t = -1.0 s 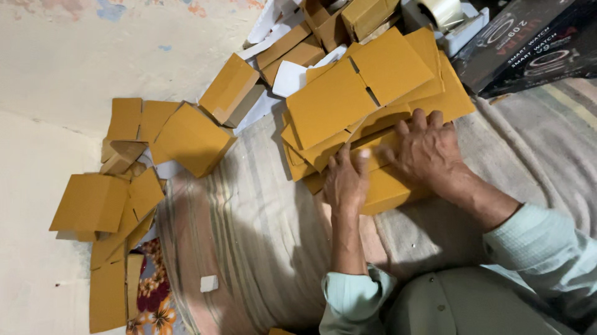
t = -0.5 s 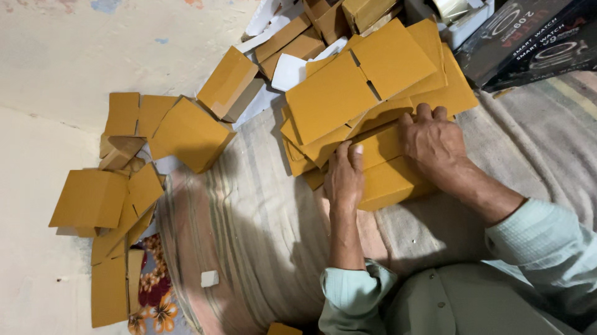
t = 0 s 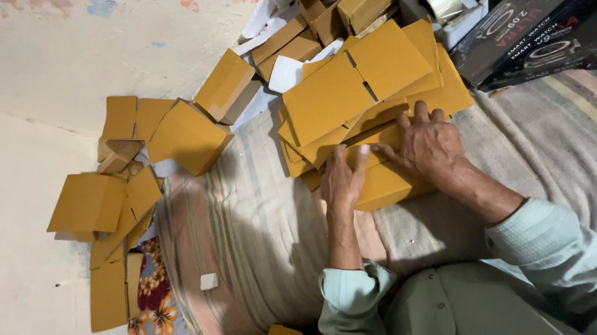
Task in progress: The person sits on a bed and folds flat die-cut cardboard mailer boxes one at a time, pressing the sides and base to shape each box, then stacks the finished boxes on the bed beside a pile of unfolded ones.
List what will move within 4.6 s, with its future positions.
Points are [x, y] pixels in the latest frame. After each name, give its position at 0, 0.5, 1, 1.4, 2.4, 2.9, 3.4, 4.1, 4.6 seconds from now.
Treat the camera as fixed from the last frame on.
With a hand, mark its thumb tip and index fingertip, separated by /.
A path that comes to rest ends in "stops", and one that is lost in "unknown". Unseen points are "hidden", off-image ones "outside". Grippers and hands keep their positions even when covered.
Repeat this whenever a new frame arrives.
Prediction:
yellow-brown cardboard mailer box: [388, 165] [387, 165] [391, 164] [389, 161] [393, 155] [396, 156] [395, 155] [393, 160] [388, 159]
left hand: [363, 148]/[341, 147] [350, 148]/[342, 147] [366, 163]/[344, 146] [360, 163]/[342, 146] [389, 207]/[369, 164] [381, 190]/[371, 160] [389, 204]/[357, 164] [361, 174]/[350, 153] [368, 170]/[353, 148]
right hand: [386, 146]/[411, 123] [400, 134]/[409, 120] [407, 138]/[404, 102] [399, 162]/[397, 126] [392, 201]/[378, 159] [401, 190]/[386, 158] [414, 180]/[398, 142] [385, 169]/[376, 131] [379, 165]/[382, 129]

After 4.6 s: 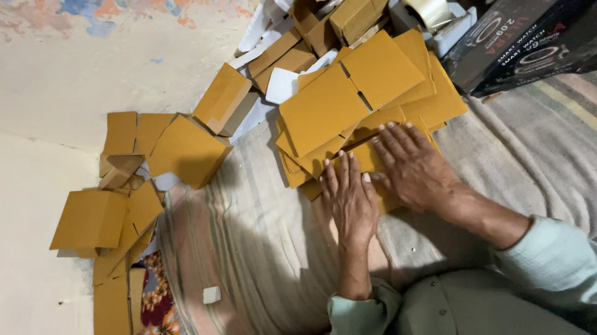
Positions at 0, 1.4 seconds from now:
left hand: [366, 179]/[350, 158] [355, 153]/[345, 150]
right hand: [376, 174]/[378, 138] [396, 137]/[403, 129]

